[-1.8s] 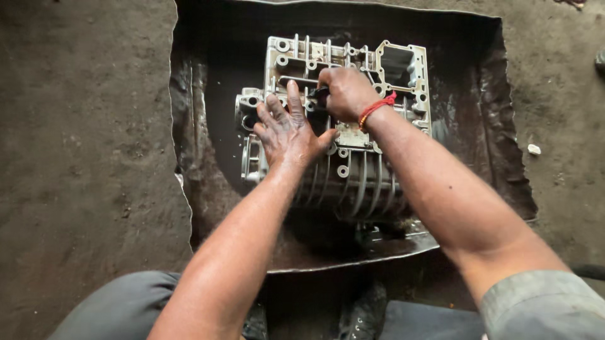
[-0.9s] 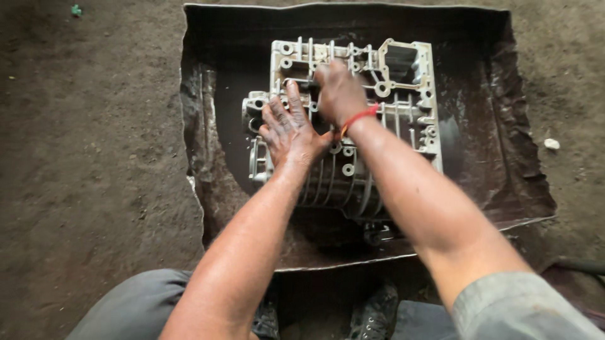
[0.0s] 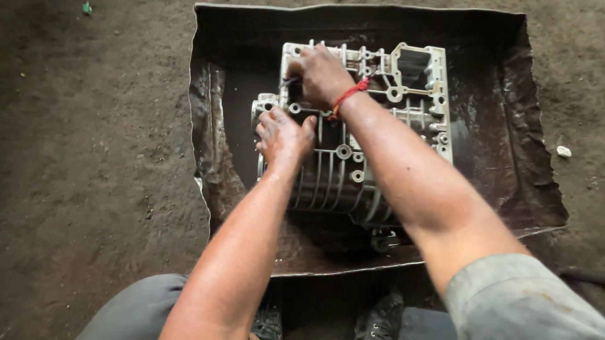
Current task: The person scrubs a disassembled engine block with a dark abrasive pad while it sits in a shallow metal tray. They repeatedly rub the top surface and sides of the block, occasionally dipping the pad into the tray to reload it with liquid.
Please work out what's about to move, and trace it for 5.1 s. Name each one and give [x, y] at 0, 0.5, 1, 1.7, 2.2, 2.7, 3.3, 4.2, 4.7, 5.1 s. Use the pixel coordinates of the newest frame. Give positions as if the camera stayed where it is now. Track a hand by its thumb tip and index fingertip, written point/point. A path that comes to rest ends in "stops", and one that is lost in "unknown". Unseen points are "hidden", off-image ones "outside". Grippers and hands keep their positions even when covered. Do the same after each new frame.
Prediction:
dark abrasive pad: [293, 83] [283, 86] [301, 81] [339, 41] [350, 79] [348, 87] [340, 109] [321, 89] [328, 97] [348, 109]
left hand: [316, 120]/[276, 111] [318, 122]/[275, 106] [317, 119]/[274, 102] stops
right hand: [307, 76]/[295, 72] [298, 83]/[290, 79] [312, 76]/[303, 74] [350, 44]/[336, 33] [356, 81]/[360, 73] [355, 88]/[358, 80] [351, 106]/[338, 104] [336, 92]/[330, 84] [338, 98]/[330, 96] [356, 105]/[346, 104]

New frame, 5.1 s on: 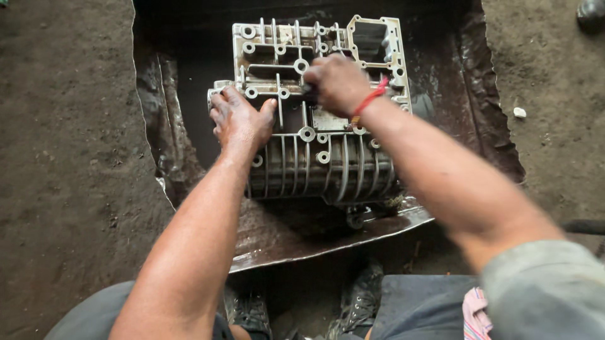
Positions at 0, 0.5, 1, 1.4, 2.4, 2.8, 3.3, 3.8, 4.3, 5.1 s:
dark abrasive pad: [310, 91] [387, 46] [367, 83] [364, 78] [361, 102] [367, 102] [363, 79] [359, 79] [360, 94] [360, 80]
left hand: [273, 102]/[227, 90] [272, 102]/[228, 88] [271, 108]/[232, 80] [269, 110]/[232, 85] stops
right hand: [318, 85]/[308, 85] [379, 74]/[379, 64] [373, 98]/[373, 89] [370, 89]/[373, 83] [364, 109]/[368, 98] [365, 107]/[372, 98] [360, 90]/[369, 84] [353, 84]/[361, 75] [355, 100]/[361, 95] [355, 90]/[363, 83]

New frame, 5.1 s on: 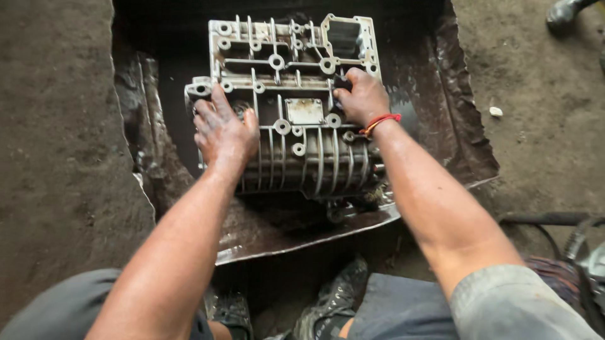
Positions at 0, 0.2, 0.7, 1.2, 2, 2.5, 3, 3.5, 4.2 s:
dark abrasive pad: [341, 83] [327, 93] [322, 90] [346, 89] [356, 82] [343, 83] [341, 73] [346, 92] [342, 70]
right hand: [336, 93]/[344, 87] [329, 98]/[332, 88] [328, 95]/[328, 86] [343, 99]/[348, 88] [357, 94]/[353, 84] [348, 88]/[351, 78] [349, 79]/[349, 67] [352, 103]/[351, 86] [348, 81]/[346, 69]

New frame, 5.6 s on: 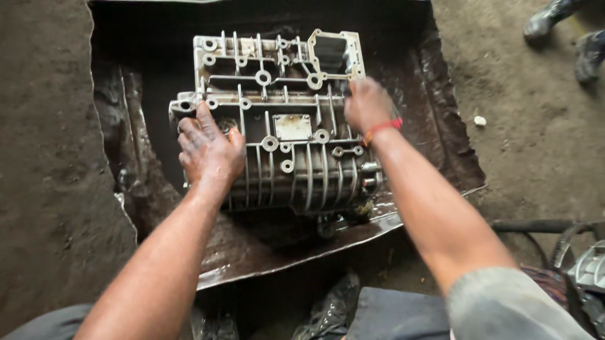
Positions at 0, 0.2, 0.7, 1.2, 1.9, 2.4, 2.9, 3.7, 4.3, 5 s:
dark abrasive pad: [348, 92] [352, 102] [353, 100] [348, 95] [351, 116] [419, 133] [409, 170] stops
wad of stringy cotton rag: [361, 210] [361, 210] [361, 210] [361, 210] [361, 210] [361, 210] [366, 171] [373, 114] [378, 120] [391, 124]
left hand: [235, 130]/[198, 101] [236, 130]/[199, 102] [237, 132]/[200, 102] [235, 132]/[198, 104] [235, 133]/[197, 104] [229, 135]/[189, 105] [215, 144]/[184, 113] [220, 151]/[196, 118] [223, 153]/[197, 119] [229, 147]/[199, 115]
right hand: [351, 98]/[352, 91] [356, 108]/[355, 101] [355, 108]/[358, 104] [353, 102]/[354, 97] [362, 117]/[357, 111] [409, 135]/[419, 131] [350, 194]/[346, 191] [358, 139]/[371, 121] [355, 149]/[365, 129] [335, 171]/[337, 167]

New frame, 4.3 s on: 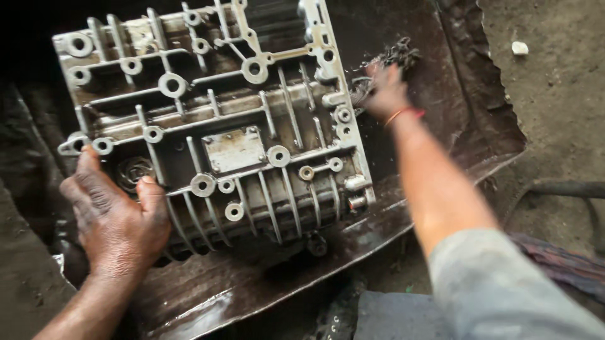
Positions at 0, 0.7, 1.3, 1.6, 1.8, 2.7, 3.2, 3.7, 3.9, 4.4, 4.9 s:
wad of stringy cotton rag: [388, 68] [391, 122] outside [249, 245] [249, 105] [241, 103] [262, 162] [260, 129] [261, 177] [337, 193] [301, 21]
left hand: [145, 183]/[82, 148] [144, 179]/[72, 147] [140, 162]/[52, 130] [143, 166]/[46, 137] [146, 167]/[54, 136] [147, 166]/[56, 134] [148, 164]/[59, 132] [149, 160]/[62, 127] [145, 160]/[59, 127] [147, 157]/[64, 124] [146, 163]/[64, 125]
right hand: [365, 97]/[377, 66] [338, 132]/[341, 125] [415, 117]/[408, 85] [285, 104]/[290, 86] outside outside [283, 123]/[289, 49] [243, 67]/outside [278, 136]/[271, 91] [335, 152]/[360, 103] outside

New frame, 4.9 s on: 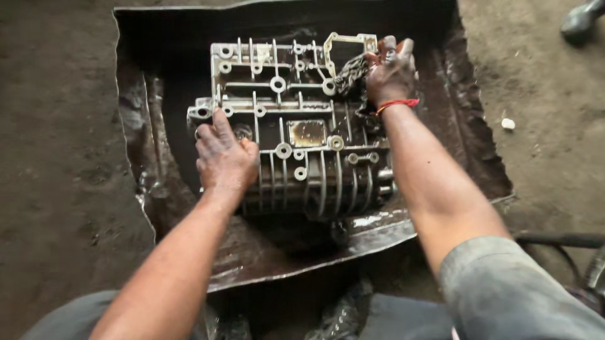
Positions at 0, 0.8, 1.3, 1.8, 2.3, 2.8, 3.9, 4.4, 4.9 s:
dark abrasive pad: [421, 178] [421, 178] [421, 178] [417, 173] [414, 169] [436, 173] [325, 150] [322, 171] [321, 178]
wad of stringy cotton rag: [359, 74] [301, 117] [302, 98] [398, 151] [379, 222] stops
left hand: [243, 142]/[211, 109] [306, 158]/[279, 112] [304, 158]/[281, 123] [295, 155]/[278, 132] [292, 163]/[278, 145] [309, 164]/[294, 141] [305, 224]/[294, 198] [323, 183]/[317, 170] [310, 177]/[308, 156]
right hand: [369, 53]/[378, 54] [296, 115]/[303, 103] [304, 108]/[295, 94] [410, 155]/[404, 143] [400, 181]/[411, 170] [405, 178]/[411, 165] [333, 150]/[337, 139] [333, 166]/[336, 162] [331, 178]/[332, 170]

